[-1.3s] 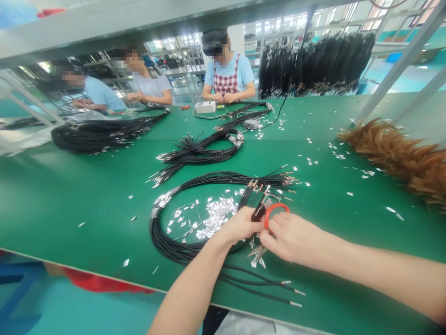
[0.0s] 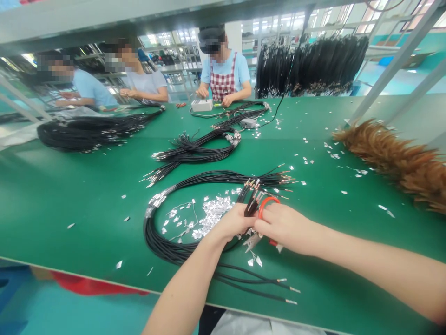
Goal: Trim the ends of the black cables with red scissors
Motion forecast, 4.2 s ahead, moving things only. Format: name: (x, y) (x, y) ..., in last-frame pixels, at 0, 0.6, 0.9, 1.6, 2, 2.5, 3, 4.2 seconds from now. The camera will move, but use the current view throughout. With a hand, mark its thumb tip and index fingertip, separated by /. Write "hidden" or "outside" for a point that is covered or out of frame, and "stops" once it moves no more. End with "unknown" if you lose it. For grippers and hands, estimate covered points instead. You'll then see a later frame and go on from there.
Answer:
red-handled scissors: (264, 221) (280, 208) (277, 206) (267, 205) (258, 215) (268, 217) (295, 217) (252, 212)
bundle of black cables: (250, 208) (243, 203) (244, 201) (241, 200) (247, 201) (247, 202) (239, 196) (218, 190)
left hand: (262, 222)/(252, 222) (255, 212)/(254, 214) (255, 210)/(252, 210) (257, 210)/(250, 215) (257, 216)/(250, 218) (262, 217)/(255, 221) (251, 204)/(249, 206) (235, 188)/(234, 193)
right hand: (266, 225)/(267, 231) (267, 205)/(273, 200) (261, 200)/(273, 196) (266, 206)/(264, 214) (258, 218)/(261, 225) (269, 218)/(268, 218) (277, 214)/(288, 206) (234, 207)/(249, 202)

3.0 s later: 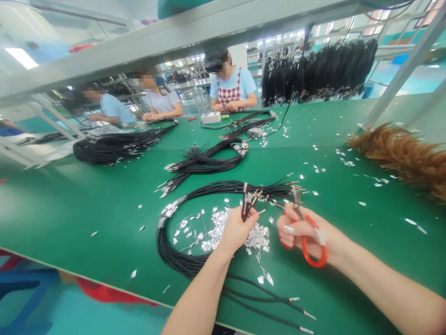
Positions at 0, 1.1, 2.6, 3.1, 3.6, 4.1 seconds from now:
red-handled scissors: (305, 233) (260, 226) (261, 225) (262, 221) (273, 230) (272, 231)
bundle of black cables: (246, 208) (225, 202) hidden (239, 204) (233, 200) (234, 203)
left hand: (258, 216)/(257, 219) (242, 201)/(242, 206) unknown
right hand: (285, 229)/(297, 220) (241, 221)/(257, 215) (244, 222)/(260, 214) (245, 217)/(260, 211) (253, 224)/(259, 234) (258, 222)/(259, 239)

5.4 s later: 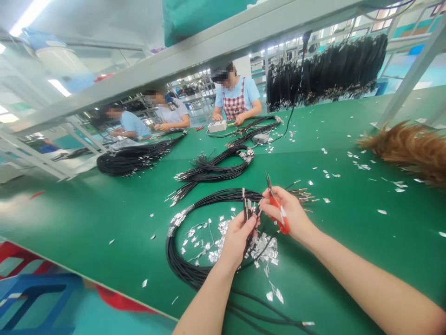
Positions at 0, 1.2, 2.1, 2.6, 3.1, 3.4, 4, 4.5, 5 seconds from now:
red-handled scissors: (277, 207) (274, 219) (275, 218) (273, 218) (275, 217) (275, 219) (273, 221) (274, 229) (274, 229)
bundle of black cables: (248, 213) (245, 218) (244, 217) (245, 219) (244, 216) (245, 217) (243, 216) (238, 213) (238, 212)
left hand: (256, 216)/(258, 218) (258, 220)/(256, 226) (258, 222)/(254, 223) (260, 223)/(254, 224) (259, 222)/(259, 223) (262, 225)/(256, 225) (258, 220)/(257, 224) (253, 218)/(249, 218) (255, 218)/(248, 217)
right hand: (259, 204)/(264, 197) (255, 215)/(261, 207) (257, 216)/(264, 210) (258, 212)/(262, 206) (257, 213)/(265, 209) (258, 215)/(263, 207) (261, 214)/(262, 210) (265, 235)/(270, 225) (261, 235)/(268, 224)

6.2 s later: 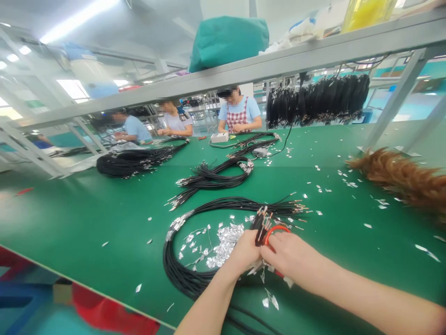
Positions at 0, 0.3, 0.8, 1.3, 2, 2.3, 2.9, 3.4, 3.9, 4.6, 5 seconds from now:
red-handled scissors: (272, 244) (298, 251) (295, 247) (278, 238) (259, 241) (263, 238) (268, 248) (265, 249) (277, 243) (266, 235) (266, 236)
bundle of black cables: (260, 230) (260, 234) (258, 234) (236, 219) (231, 218) (233, 218) (229, 218) (229, 221) (235, 220) stops
left hand: (264, 251)/(265, 250) (273, 258)/(273, 258) (264, 242)/(266, 245) (251, 223)/(248, 222) (246, 220)/(245, 223) (246, 219)/(246, 224) (241, 217)/(243, 222) (242, 221)/(243, 223) (247, 225)/(247, 226) (250, 227)/(245, 226) (249, 229)/(244, 229)
right hand: (275, 251)/(271, 257) (283, 257)/(286, 246) (283, 250)/(287, 239) (262, 231)/(270, 228) (243, 239)/(253, 230) (246, 234)/(258, 227) (251, 249)/(259, 250) (251, 239)/(260, 255) (259, 238)/(260, 232) (266, 230)/(266, 228) (264, 233)/(266, 228)

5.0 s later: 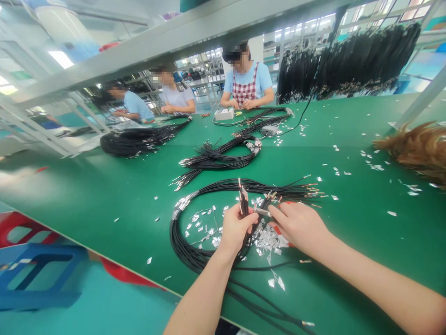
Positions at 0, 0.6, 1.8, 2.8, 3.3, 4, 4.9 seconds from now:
red-handled scissors: (276, 221) (279, 224) (278, 204) (278, 215) (278, 211) (282, 225) (293, 216)
left hand: (258, 214)/(252, 213) (260, 216)/(254, 214) (261, 213)/(257, 215) (254, 206)/(253, 210) (258, 209)/(256, 212) (259, 212)/(256, 214) (264, 215)/(261, 217)
right hand: (274, 218)/(276, 213) (283, 216)/(280, 219) (261, 201)/(266, 192) (264, 216)/(267, 210) (273, 210)/(278, 207) (275, 218)/(282, 217) (276, 215)/(276, 204)

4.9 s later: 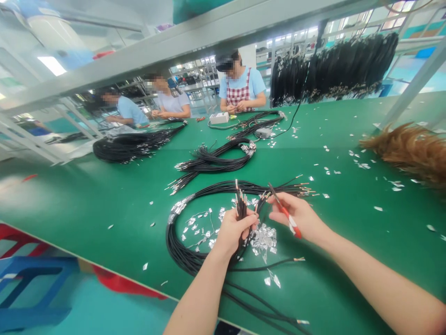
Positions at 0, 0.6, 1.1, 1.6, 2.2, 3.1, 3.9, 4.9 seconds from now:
red-handled scissors: (286, 214) (287, 210) (277, 207) (274, 207) (273, 209) (275, 221) (276, 226) (270, 224)
bundle of black cables: (241, 207) (244, 206) (244, 207) (245, 209) (247, 210) (239, 208) (240, 210) (253, 218)
left hand: (258, 215)/(256, 217) (254, 208)/(254, 207) (254, 209)/(254, 209) (262, 216)/(260, 220) (261, 217)/(260, 221) (252, 211)/(251, 216) (255, 213)/(251, 215) (270, 231)/(263, 237)
right hand: (269, 213)/(270, 203) (278, 204)/(277, 197) (261, 203)/(267, 200) (260, 205)/(265, 199) (258, 207)/(264, 200) (263, 218)/(267, 213) (261, 227)/(268, 221) (274, 230)/(273, 237)

